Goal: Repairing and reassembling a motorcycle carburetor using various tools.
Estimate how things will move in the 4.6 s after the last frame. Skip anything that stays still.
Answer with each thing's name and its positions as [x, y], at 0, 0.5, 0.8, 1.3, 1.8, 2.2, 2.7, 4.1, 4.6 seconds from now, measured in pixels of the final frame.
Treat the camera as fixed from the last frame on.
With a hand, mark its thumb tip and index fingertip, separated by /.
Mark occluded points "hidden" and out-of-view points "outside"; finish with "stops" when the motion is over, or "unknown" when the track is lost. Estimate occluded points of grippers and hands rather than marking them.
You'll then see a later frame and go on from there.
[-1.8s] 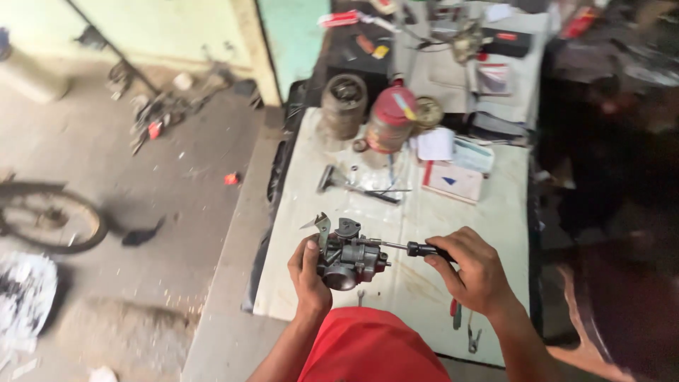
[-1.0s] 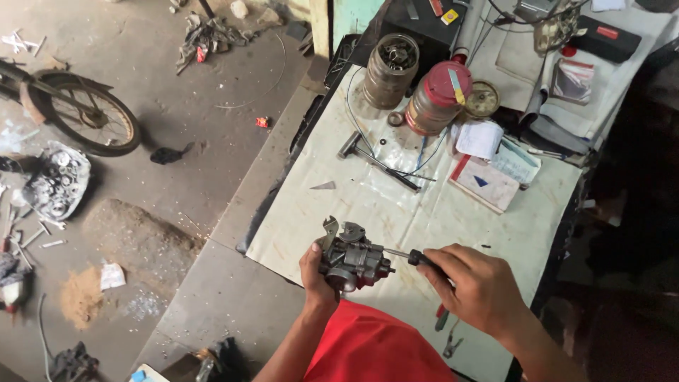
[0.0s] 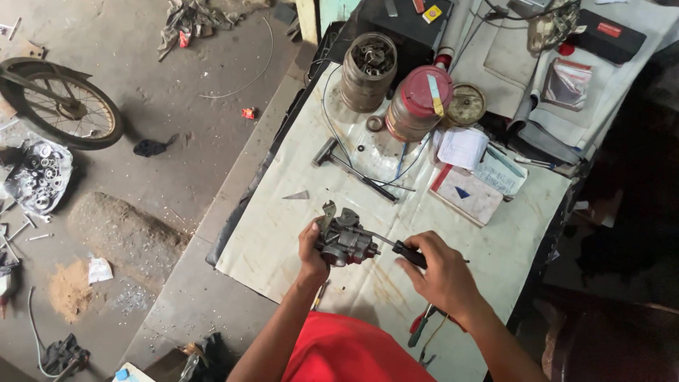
grey metal carburetor: [344, 240] [344, 246] [341, 252] [340, 258] [335, 266] [334, 268] [335, 277] [340, 279] [340, 279]
black-handled screwdriver: [401, 248] [401, 262] [398, 275] [401, 285] [397, 286] [392, 296] [393, 305] [400, 304] [402, 305]
left hand: [313, 225]/[333, 218] [316, 232]/[333, 222] [309, 236]/[328, 224] [308, 243]/[329, 229] [303, 251]/[325, 237] [300, 256]/[322, 238] [300, 263]/[324, 244] [313, 254]/[330, 250] [313, 256]/[330, 249]
right hand: [395, 264]/[408, 244] [399, 271]/[406, 258] [395, 288]/[407, 269] [393, 299]/[409, 278] [395, 299]/[407, 285] [390, 311]/[400, 292] [384, 324]/[400, 302] [397, 311]/[402, 304] [399, 312]/[405, 301]

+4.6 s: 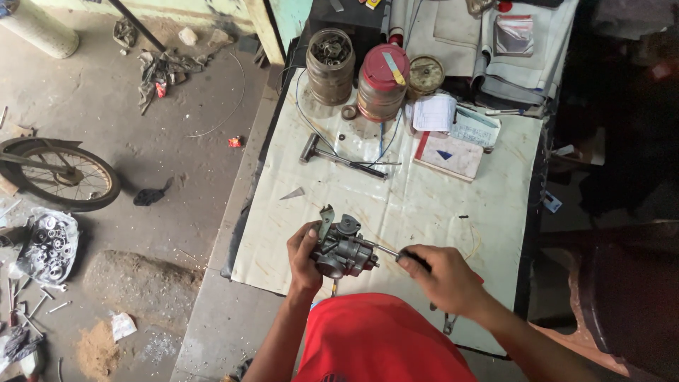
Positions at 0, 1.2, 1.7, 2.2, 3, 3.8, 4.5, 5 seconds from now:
grey metal carburetor: [343, 249] [336, 250] [340, 251] [338, 250] [329, 236] [326, 235] stops
black-handled screwdriver: [402, 256] [391, 267] [388, 258] [391, 251] [391, 230] [386, 230] stops
left hand: [313, 231]/[328, 226] [302, 223]/[325, 223] [307, 218]/[325, 238] [313, 215]/[321, 231] [299, 205]/[308, 222] [295, 205]/[305, 221] stops
right hand: [401, 262]/[405, 252] [381, 276]/[395, 263] [381, 257]/[386, 265] [386, 262]/[385, 249] [398, 242]/[400, 226] [389, 227]/[385, 236] [381, 235]/[385, 224] [384, 233]/[386, 228]

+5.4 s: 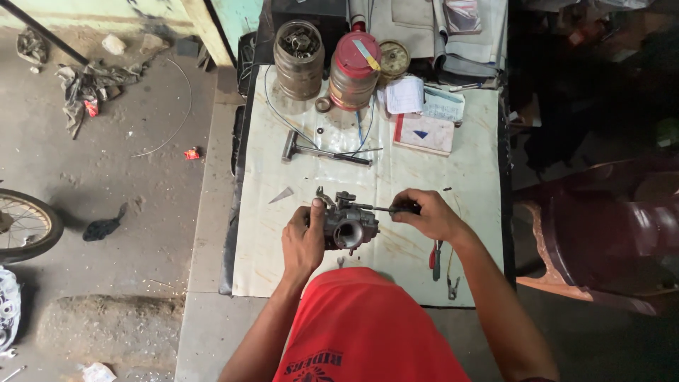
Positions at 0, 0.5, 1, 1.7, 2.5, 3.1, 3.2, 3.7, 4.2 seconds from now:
grey metal carburetor: [349, 226] [350, 226] [348, 230] [349, 235] [357, 238] [362, 236] [363, 235] [354, 227] [364, 234]
black-handled screwdriver: [396, 210] [397, 210] [397, 217] [410, 218] [422, 223] [428, 228] [428, 227] [461, 213] [413, 249]
left hand: [318, 200]/[320, 218] [320, 200]/[321, 218] [313, 205]/[319, 222] [306, 216]/[323, 224] [314, 214]/[337, 223] [322, 211]/[343, 220] [323, 211]/[343, 219] [311, 202]/[338, 208] [329, 199]/[369, 210]
right hand: [396, 218]/[396, 207] [397, 221]/[397, 208] [406, 203]/[399, 221] [423, 222]/[419, 219] [435, 232]/[434, 221] [440, 237]/[443, 229] [441, 238]/[444, 229] [467, 223]/[466, 210] [412, 254]/[409, 248]

